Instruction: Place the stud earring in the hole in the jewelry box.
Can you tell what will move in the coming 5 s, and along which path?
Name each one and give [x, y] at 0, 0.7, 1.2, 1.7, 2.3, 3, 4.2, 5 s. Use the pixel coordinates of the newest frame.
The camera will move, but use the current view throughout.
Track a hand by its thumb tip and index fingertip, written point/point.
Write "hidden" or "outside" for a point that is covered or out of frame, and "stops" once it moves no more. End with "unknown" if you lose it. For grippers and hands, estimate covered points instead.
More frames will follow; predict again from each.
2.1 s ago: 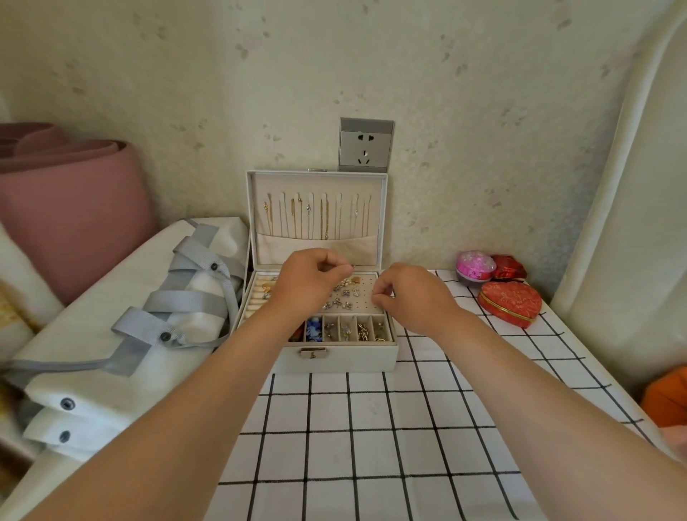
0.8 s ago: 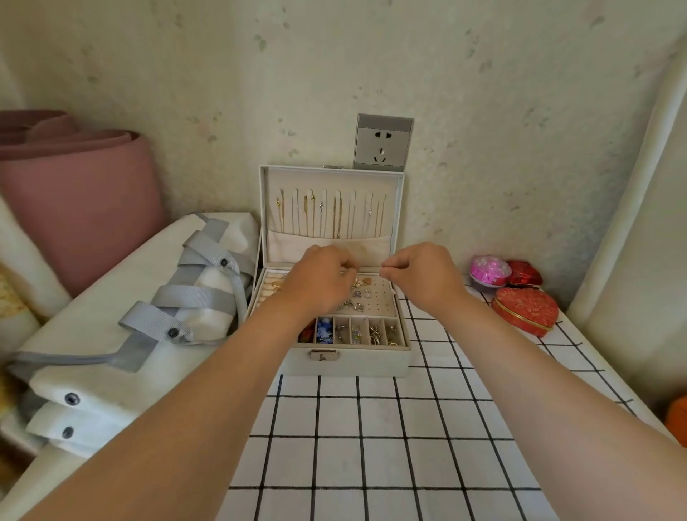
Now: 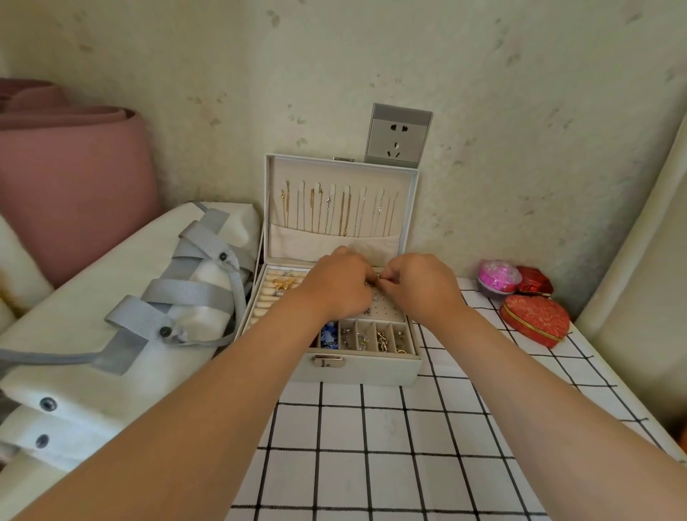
small stud earring: hidden hidden [512, 416] [512, 416] [512, 416] [529, 414] [371, 284] [381, 286]
left hand: [365, 287]/[385, 280] [366, 285]/[385, 272] [421, 287]/[426, 268] [532, 390]/[539, 389] [552, 405]/[556, 393] [577, 402]/[586, 403] [396, 296]/[405, 293] [355, 262]/[361, 259]
right hand: [381, 278]/[382, 285] [387, 285]/[381, 284] [430, 285]/[424, 280] [572, 402]/[561, 393] [586, 434]/[580, 426] [615, 458]/[613, 438] [401, 301]/[396, 288] [395, 288]/[387, 295]

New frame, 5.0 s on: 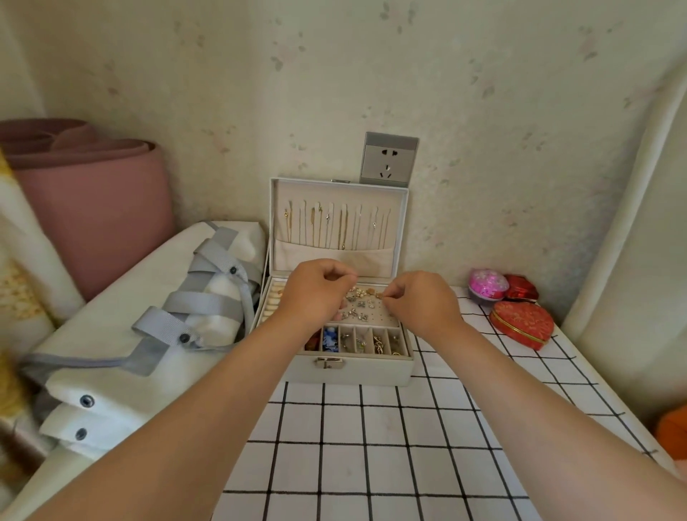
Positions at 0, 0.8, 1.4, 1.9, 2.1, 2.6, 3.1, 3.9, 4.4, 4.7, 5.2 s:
small stud earring: [379, 295] [366, 266] [388, 299] [384, 305] [384, 305] hidden hidden hidden hidden hidden hidden
small stud earring: [492, 403] [492, 403] [492, 403] [492, 403] [492, 403] [492, 403] [490, 399] [485, 394] [431, 334] [399, 315] [363, 287]
left hand: [352, 274]/[357, 271] [366, 260]/[367, 266] [377, 314]/[374, 294] [381, 323]/[374, 295] [381, 323]/[371, 304] [400, 322]/[398, 303] [500, 390]/[507, 381] [503, 395]/[502, 401] [492, 355]/[493, 359] [448, 329]/[446, 336] [385, 291]/[386, 296]
right hand: [389, 297]/[382, 303] [370, 264]/[367, 272] [398, 299]/[395, 306] [395, 306]/[391, 315] [391, 306]/[385, 308] [413, 302]/[408, 300] [533, 384]/[524, 376] [548, 412]/[546, 400] [493, 340]/[490, 342] [445, 313]/[442, 317] [386, 288]/[387, 284]

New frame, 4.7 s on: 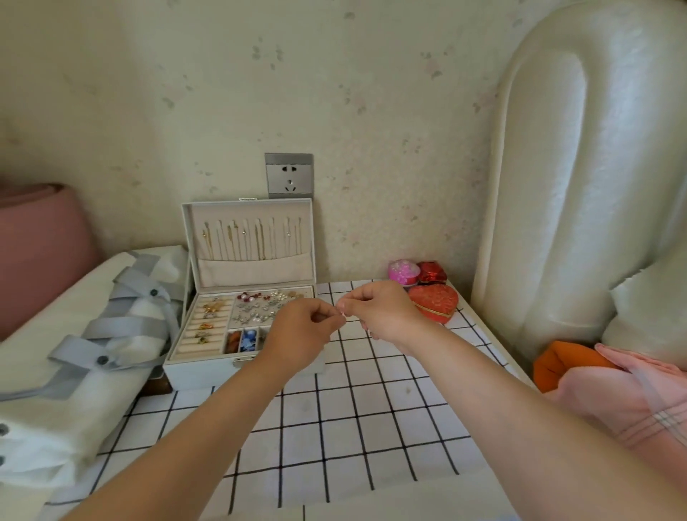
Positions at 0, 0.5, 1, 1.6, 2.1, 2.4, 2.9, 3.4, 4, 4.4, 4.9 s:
small stud earring: [342, 314] [277, 292] [282, 301] [285, 308] [266, 295] [270, 298] [285, 305] [285, 315] hidden hidden hidden
left hand: [343, 315]/[341, 320] [285, 290]/[287, 295] [273, 291]/[275, 295] [271, 294]/[273, 294] [277, 288]/[278, 289] [277, 289]/[276, 288] [276, 305]/[286, 296] [279, 322]/[292, 312] [304, 319]/[307, 300] [377, 363]/[382, 355] [388, 388]/[392, 377]
right hand: [339, 302]/[338, 305] [285, 287]/[284, 284] [296, 300]/[295, 306] [294, 306]/[294, 314] [276, 300]/[273, 291] [278, 302]/[281, 299] [297, 305]/[294, 305] [297, 315]/[291, 317] [336, 309]/[325, 311] [394, 373]/[393, 373] [399, 391]/[400, 387]

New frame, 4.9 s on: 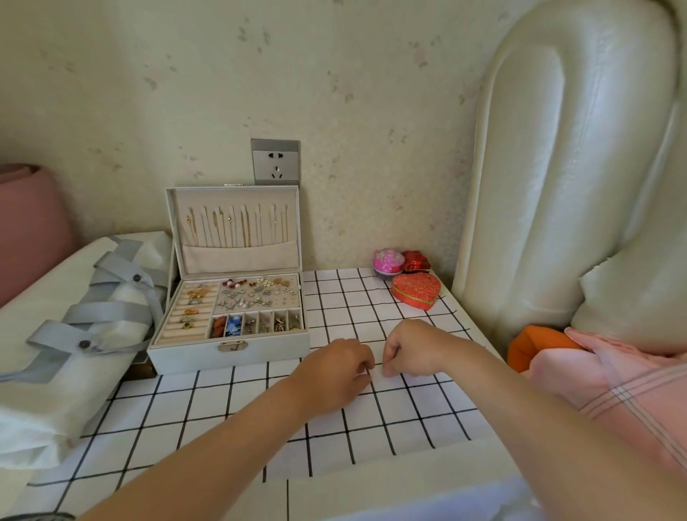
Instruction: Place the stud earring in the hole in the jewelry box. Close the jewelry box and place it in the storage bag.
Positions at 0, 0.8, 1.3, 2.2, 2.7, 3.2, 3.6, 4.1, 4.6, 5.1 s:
white jewelry box: [233, 285] [233, 285] [233, 285] [233, 285] [233, 285] [233, 285] [235, 280] [238, 310] [241, 312] [245, 318]
small stud earring: [383, 373] [314, 299] [296, 286] [289, 301] [290, 301] hidden hidden hidden hidden hidden
left hand: [371, 370]/[376, 360] [312, 297]/[314, 304] [275, 307]/[277, 293] [286, 311]/[290, 300] [285, 312]/[288, 299] [175, 228]/[156, 210] [183, 212]/[160, 192] [158, 282]/[153, 268] [181, 334]/[177, 302] [226, 356]/[225, 301]
right hand: [382, 373]/[383, 370] [315, 297]/[315, 299] [299, 284]/[295, 286] [291, 303]/[284, 302] [293, 299]/[286, 298] [280, 244]/[300, 210] [292, 227]/[312, 193] [301, 290]/[292, 261] [276, 333]/[267, 287] [241, 352]/[233, 297]

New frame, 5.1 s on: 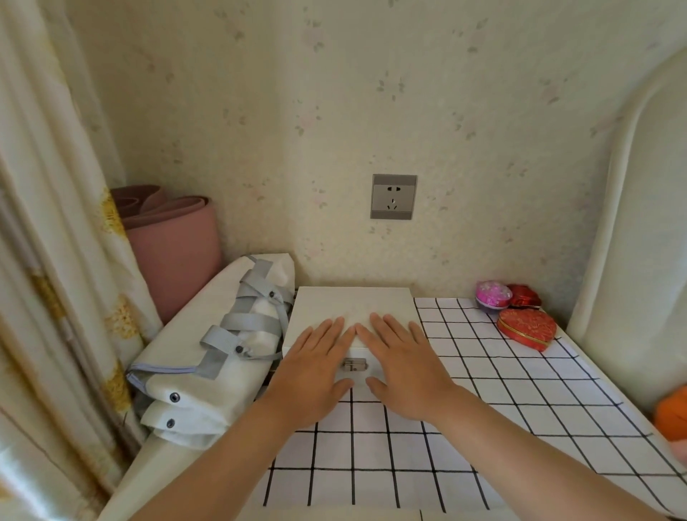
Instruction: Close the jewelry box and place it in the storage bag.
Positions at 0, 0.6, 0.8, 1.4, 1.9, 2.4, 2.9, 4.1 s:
white jewelry box: [354, 338] [355, 333] [362, 332] [499, 377] [515, 385] stops
white storage bag with gray straps: [220, 342] [220, 342] [220, 342] [220, 342] [220, 342] [229, 343] [224, 349] [260, 359]
left hand: [353, 375]/[353, 323] [319, 329]/[299, 310] [329, 326]/[312, 307] [477, 385]/[451, 348] [452, 365]/[439, 337] [235, 342]/[227, 316] [183, 329]/[185, 302] [292, 369]/[302, 364]
right hand: [365, 372]/[359, 320] [385, 333]/[400, 316] [391, 339]/[409, 320] [554, 404]/[569, 373] [486, 374]/[497, 323] [275, 352]/[271, 326] [221, 352]/[224, 302] [305, 365]/[326, 342]

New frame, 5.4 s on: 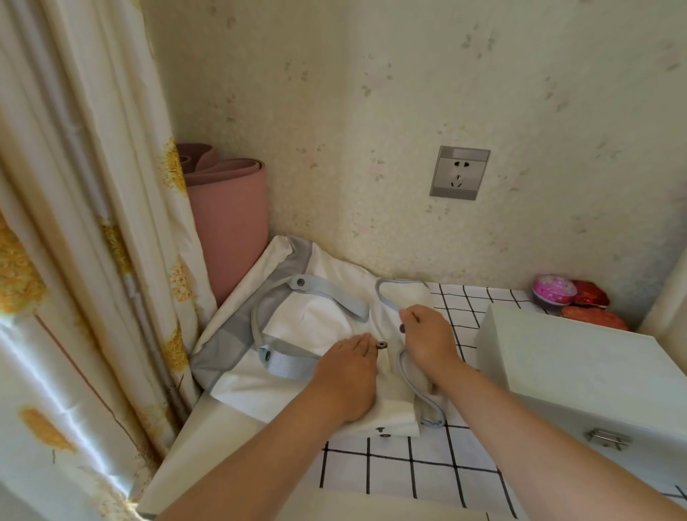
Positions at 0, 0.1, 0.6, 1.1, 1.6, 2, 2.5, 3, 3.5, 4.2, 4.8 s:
white jewelry box: [585, 387] [585, 387] [585, 387] [585, 387] [585, 387] [573, 373] [587, 365] [619, 330] [484, 335] [442, 353] [437, 348]
white storage bag with gray straps: [317, 338] [314, 339] [336, 341] [344, 342] [345, 345] [341, 341] [340, 340] [342, 341] [321, 339] stops
left hand: [369, 365]/[374, 331] [373, 362]/[374, 330] [428, 375]/[421, 348] [518, 356]/[533, 326] [555, 413]/[518, 346] [536, 389]/[512, 337] [563, 368]/[520, 320] [502, 307]/[521, 321] [435, 301]/[415, 258] [420, 339]/[402, 305] [411, 323]/[393, 294]
right hand: [406, 310]/[402, 330] [403, 308]/[399, 323] [460, 338]/[450, 303] [520, 343]/[506, 321] [561, 473]/[551, 368] [557, 444]/[559, 356] [569, 434]/[568, 345] [615, 379]/[599, 309] [504, 363]/[475, 327] [482, 410]/[460, 339] [457, 339]/[515, 347]

